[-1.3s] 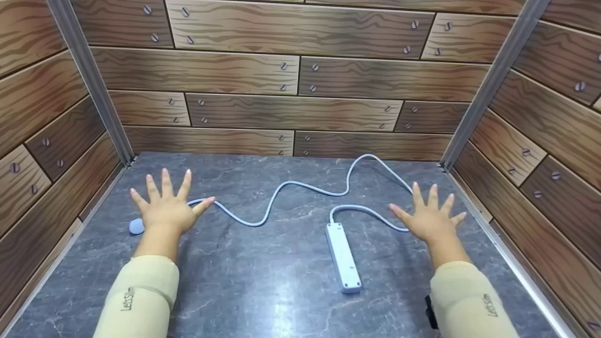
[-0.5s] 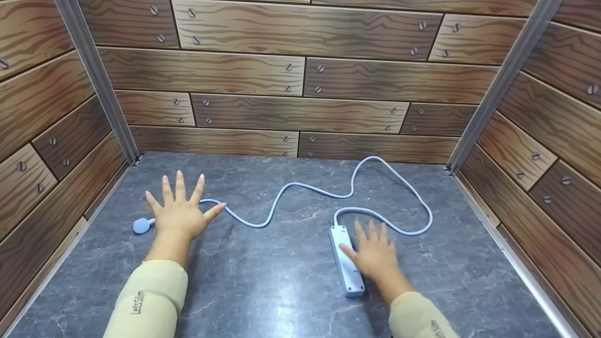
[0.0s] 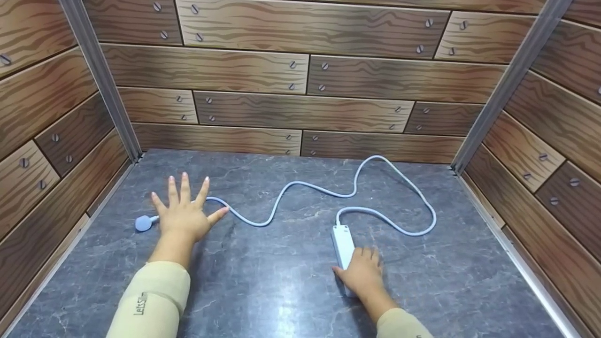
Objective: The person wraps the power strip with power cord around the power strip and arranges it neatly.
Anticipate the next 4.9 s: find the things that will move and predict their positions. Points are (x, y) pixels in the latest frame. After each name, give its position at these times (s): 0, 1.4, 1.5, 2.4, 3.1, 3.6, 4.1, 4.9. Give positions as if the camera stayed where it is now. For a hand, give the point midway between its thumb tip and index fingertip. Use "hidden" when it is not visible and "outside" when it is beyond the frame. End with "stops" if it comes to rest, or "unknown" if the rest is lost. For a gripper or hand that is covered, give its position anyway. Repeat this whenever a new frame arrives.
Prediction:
light blue power strip with cord: (347, 257) (375, 210) (369, 209) (326, 220) (316, 224) (312, 214) (331, 208) (337, 233)
left hand: (230, 197) (242, 201) (249, 200) (295, 187) (303, 185) (329, 216) (329, 240) (318, 245)
right hand: (354, 260) (383, 227) (379, 227) (337, 237) (328, 240) (325, 229) (344, 224) (360, 232)

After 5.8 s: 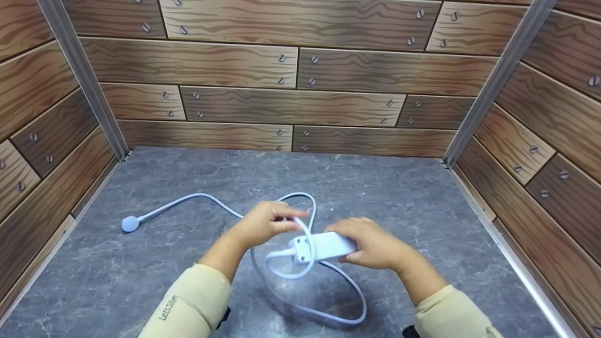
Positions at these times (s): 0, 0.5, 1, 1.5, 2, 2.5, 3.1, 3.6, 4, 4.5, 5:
light blue power strip with cord: (328, 246) (327, 216) (363, 185) (363, 190) (375, 192) (364, 198) (346, 227) (338, 226) (381, 198) (402, 193) (399, 204)
left hand: (313, 224) (302, 211) (295, 226) (276, 226) (280, 221) (292, 240) (298, 256) (300, 265) (271, 243) (264, 240) (291, 256)
right hand: (339, 250) (337, 230) (370, 201) (373, 205) (388, 207) (373, 210) (350, 230) (343, 233) (386, 206) (409, 205) (413, 217)

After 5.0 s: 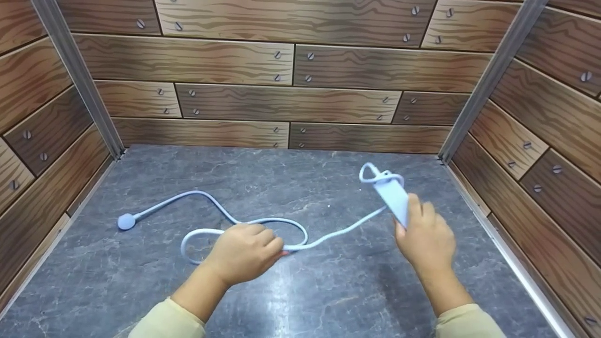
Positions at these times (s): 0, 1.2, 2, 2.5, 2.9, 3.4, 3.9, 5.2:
light blue power strip with cord: (395, 199) (342, 261) (325, 264) (331, 228) (334, 223) (369, 192) (425, 177) (355, 212)
left hand: (288, 251) (283, 199) (278, 214) (289, 231) (286, 241) (242, 213) (202, 207) (314, 225)
right hand: (409, 212) (350, 258) (338, 259) (344, 229) (346, 226) (378, 198) (433, 181) (366, 218)

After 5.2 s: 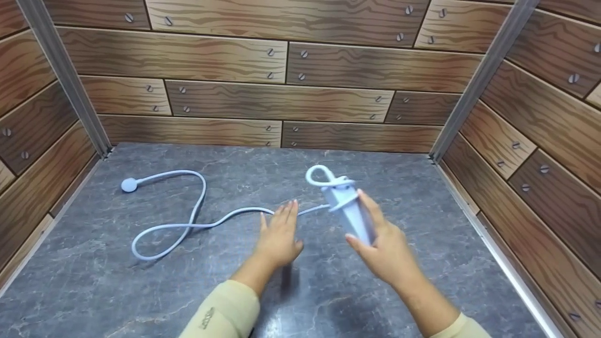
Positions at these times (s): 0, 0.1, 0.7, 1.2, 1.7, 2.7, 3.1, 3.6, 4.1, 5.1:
light blue power strip with cord: (349, 211) (345, 214) (341, 210) (360, 205) (355, 215) (336, 247) (330, 256) (321, 257) (316, 242) (327, 204)
left hand: (308, 225) (314, 223) (321, 223) (311, 226) (303, 232) (316, 243) (321, 228) (318, 229) (320, 229) (305, 227)
right hand: (361, 217) (356, 219) (352, 215) (370, 209) (366, 221) (354, 246) (344, 253) (333, 257) (327, 247) (339, 213)

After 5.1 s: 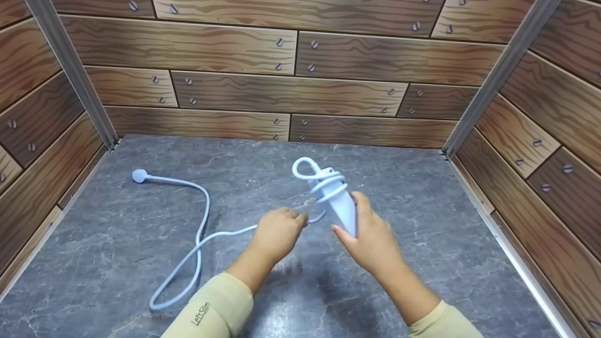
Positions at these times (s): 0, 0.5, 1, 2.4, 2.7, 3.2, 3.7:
light blue power strip with cord: (337, 203) (349, 207) (362, 214) (318, 269) (312, 261) (312, 245) (321, 232)
right hand: (350, 213) (366, 218) (378, 222) (334, 260) (327, 257) (323, 247) (334, 238)

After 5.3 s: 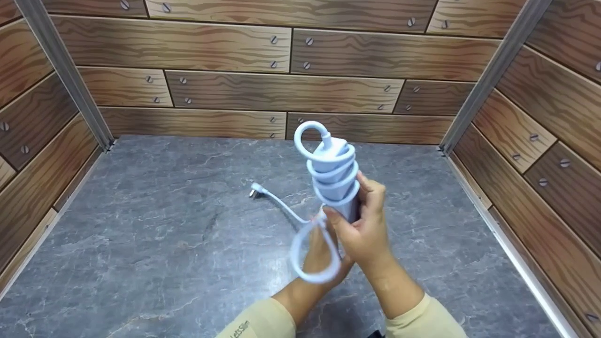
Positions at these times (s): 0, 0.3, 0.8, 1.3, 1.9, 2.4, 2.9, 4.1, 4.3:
light blue power strip with cord: (336, 183) (338, 185) (362, 173) (398, 168) (395, 181) (395, 196) (384, 213) (326, 241) (323, 236)
left hand: (352, 230) (332, 213) (313, 254) (253, 247) (196, 210) (157, 155) (213, 168) (285, 210) (305, 204)
right hand: (349, 197) (352, 197) (372, 187) (409, 182) (411, 195) (410, 209) (400, 222) (345, 243) (344, 239)

